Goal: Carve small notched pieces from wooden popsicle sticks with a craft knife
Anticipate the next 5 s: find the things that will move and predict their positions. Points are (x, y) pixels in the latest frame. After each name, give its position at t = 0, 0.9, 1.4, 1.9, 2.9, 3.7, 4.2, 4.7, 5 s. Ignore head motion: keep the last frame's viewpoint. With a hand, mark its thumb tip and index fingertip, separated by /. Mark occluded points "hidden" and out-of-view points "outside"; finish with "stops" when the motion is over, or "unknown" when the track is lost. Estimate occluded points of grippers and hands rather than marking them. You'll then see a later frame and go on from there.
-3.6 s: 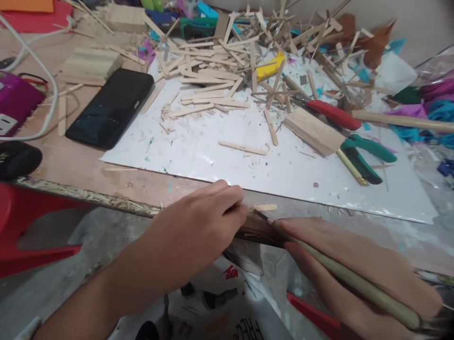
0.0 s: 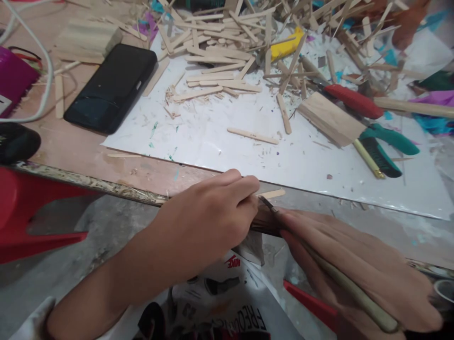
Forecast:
left hand: (235, 206)/(243, 218) (236, 206)/(250, 206) (235, 204)/(243, 216) (234, 204)/(246, 207) (235, 204)/(247, 211) (231, 203)/(243, 213) (239, 203)/(243, 215) (233, 205)/(244, 212) (234, 200)/(246, 209)
right hand: (281, 248)/(281, 219) (302, 238)/(285, 219) unknown

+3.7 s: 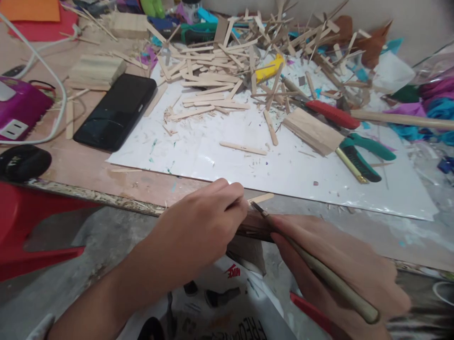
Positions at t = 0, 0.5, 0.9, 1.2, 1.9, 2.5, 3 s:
craft knife with long wooden handle: (315, 263) (308, 268) (312, 264) (311, 265) (304, 277) (309, 270) (315, 266)
right hand: (281, 233)/(274, 224) (270, 236)/(264, 223) (278, 233)/(269, 226) (280, 235)/(271, 225) (269, 235)/(259, 225) (276, 233)/(268, 225) (282, 241)/(268, 226)

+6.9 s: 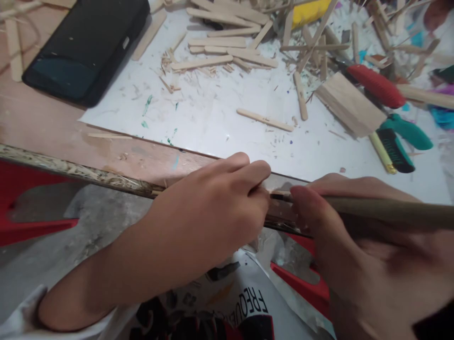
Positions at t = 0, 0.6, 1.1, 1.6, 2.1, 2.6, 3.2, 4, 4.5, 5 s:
craft knife with long wooden handle: hidden (398, 208) (386, 209) (391, 211) (410, 211) (397, 211) (407, 222) (424, 198) (401, 207) (389, 213)
left hand: (255, 197)/(256, 207) (246, 196)/(259, 199) (254, 205)/(257, 204) (238, 198)/(247, 209) (242, 194)/(255, 203) (246, 196)/(251, 205) (243, 199)/(247, 215) (239, 191)/(252, 204) (250, 199)/(259, 202) (241, 197)/(253, 206)

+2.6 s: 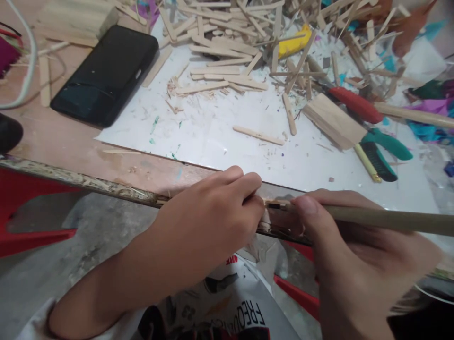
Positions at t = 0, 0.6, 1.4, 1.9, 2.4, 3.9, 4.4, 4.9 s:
craft knife with long wooden handle: (369, 217) (377, 226) (388, 205) (372, 214) (362, 219) (379, 226) (379, 218) (379, 211)
left hand: (242, 204)/(247, 213) (240, 207)/(243, 223) (236, 200)/(248, 212) (246, 207)/(255, 210) (238, 205)/(249, 214) (231, 207)/(244, 222) (234, 212)/(246, 224) (236, 204)/(241, 229)
right hand: (296, 196)/(297, 204) (282, 203)/(289, 209) (306, 193)/(306, 203) (295, 202)/(298, 203) (290, 200)/(293, 206) (294, 207)/(296, 213) unknown

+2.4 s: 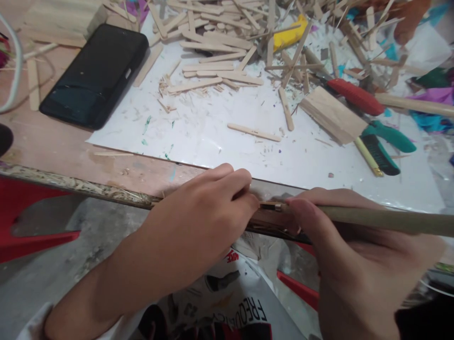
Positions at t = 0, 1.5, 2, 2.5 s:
craft knife with long wooden handle: (365, 217) (384, 224) (383, 216) (383, 208)
left hand: (237, 205)/(248, 214) (230, 207)/(243, 222) (233, 212)/(245, 225) (235, 204)/(240, 229)

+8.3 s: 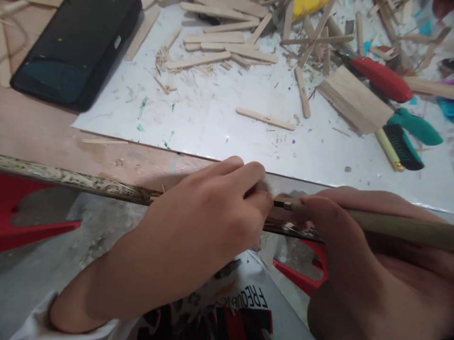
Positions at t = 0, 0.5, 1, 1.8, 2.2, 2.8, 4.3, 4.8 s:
craft knife with long wooden handle: hidden hidden (391, 217) (434, 229) (418, 226) (402, 231) (411, 222) (409, 221)
wooden popsicle stick: (278, 199) (278, 198) (276, 198) (264, 200) (265, 200) (266, 203) (265, 200) (265, 199)
left hand: (253, 204)/(252, 219) (249, 203)/(253, 218) (243, 198)/(248, 221) (257, 197)/(251, 203) (259, 199)/(251, 203) (244, 193)/(246, 206) (241, 194)/(246, 205) (239, 194)/(245, 204)

